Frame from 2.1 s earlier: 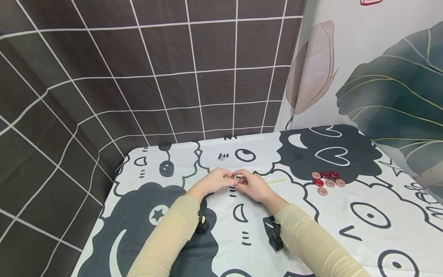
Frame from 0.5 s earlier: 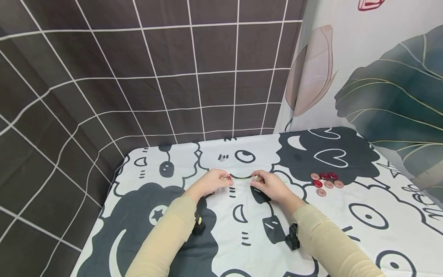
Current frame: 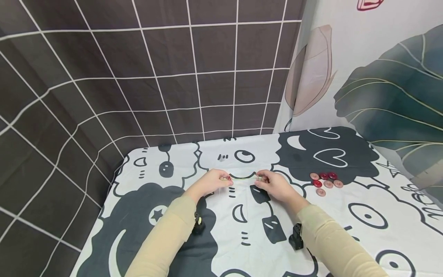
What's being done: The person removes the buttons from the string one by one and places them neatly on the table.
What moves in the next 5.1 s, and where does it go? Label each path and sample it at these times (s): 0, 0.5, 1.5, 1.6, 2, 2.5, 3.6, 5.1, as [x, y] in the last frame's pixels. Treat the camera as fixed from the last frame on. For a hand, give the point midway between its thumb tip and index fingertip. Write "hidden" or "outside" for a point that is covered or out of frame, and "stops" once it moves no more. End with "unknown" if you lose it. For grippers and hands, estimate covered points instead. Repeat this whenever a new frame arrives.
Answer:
pink button: [259, 178] [264, 178] [277, 176] [278, 176] [282, 176] [288, 175] [313, 176] [333, 190]
right hand: [259, 179] [264, 178] [278, 177] [279, 177] [283, 177] [290, 176] [316, 177] [337, 192]

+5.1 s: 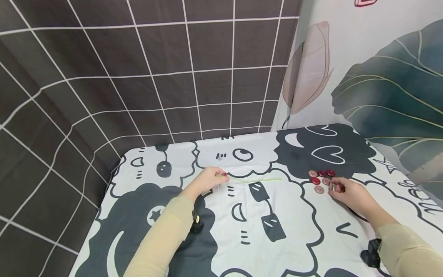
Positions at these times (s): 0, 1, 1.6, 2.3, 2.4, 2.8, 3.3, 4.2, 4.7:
thin yellow-green string: [255, 181] [255, 181] [254, 181] [254, 181] [254, 181] [253, 181] [242, 180] [269, 179] [268, 179]
right hand: [335, 190] [337, 192] [326, 183] [284, 175] [280, 175] [269, 175] [251, 175] [230, 177] [230, 178]

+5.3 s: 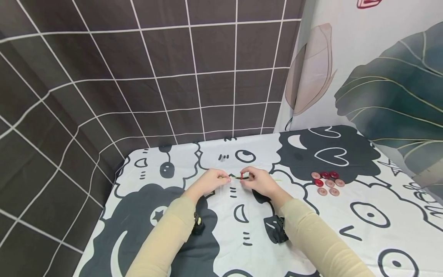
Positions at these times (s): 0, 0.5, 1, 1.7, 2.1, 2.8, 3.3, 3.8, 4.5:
thin yellow-green string: [236, 178] [241, 177] [246, 176] [249, 176] [252, 175] [254, 175] [256, 175] [251, 188] [251, 189]
red button: [242, 175] [251, 175] [258, 174] [265, 174] [271, 173] [279, 174] [289, 173] [305, 172] [323, 178]
right hand: [244, 178] [253, 177] [261, 176] [268, 176] [274, 175] [281, 176] [293, 176] [308, 175] [328, 180]

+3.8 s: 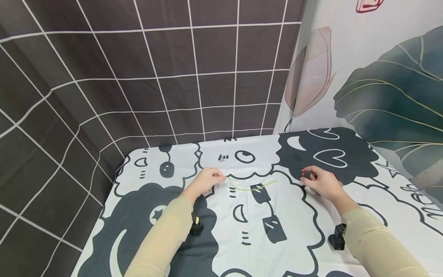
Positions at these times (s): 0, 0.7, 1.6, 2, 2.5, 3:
red button: [304, 173] [322, 179] [338, 184] [344, 188] [347, 191] [345, 192]
right hand: [307, 176] [326, 181] [344, 187] [348, 192] [352, 195] [351, 196]

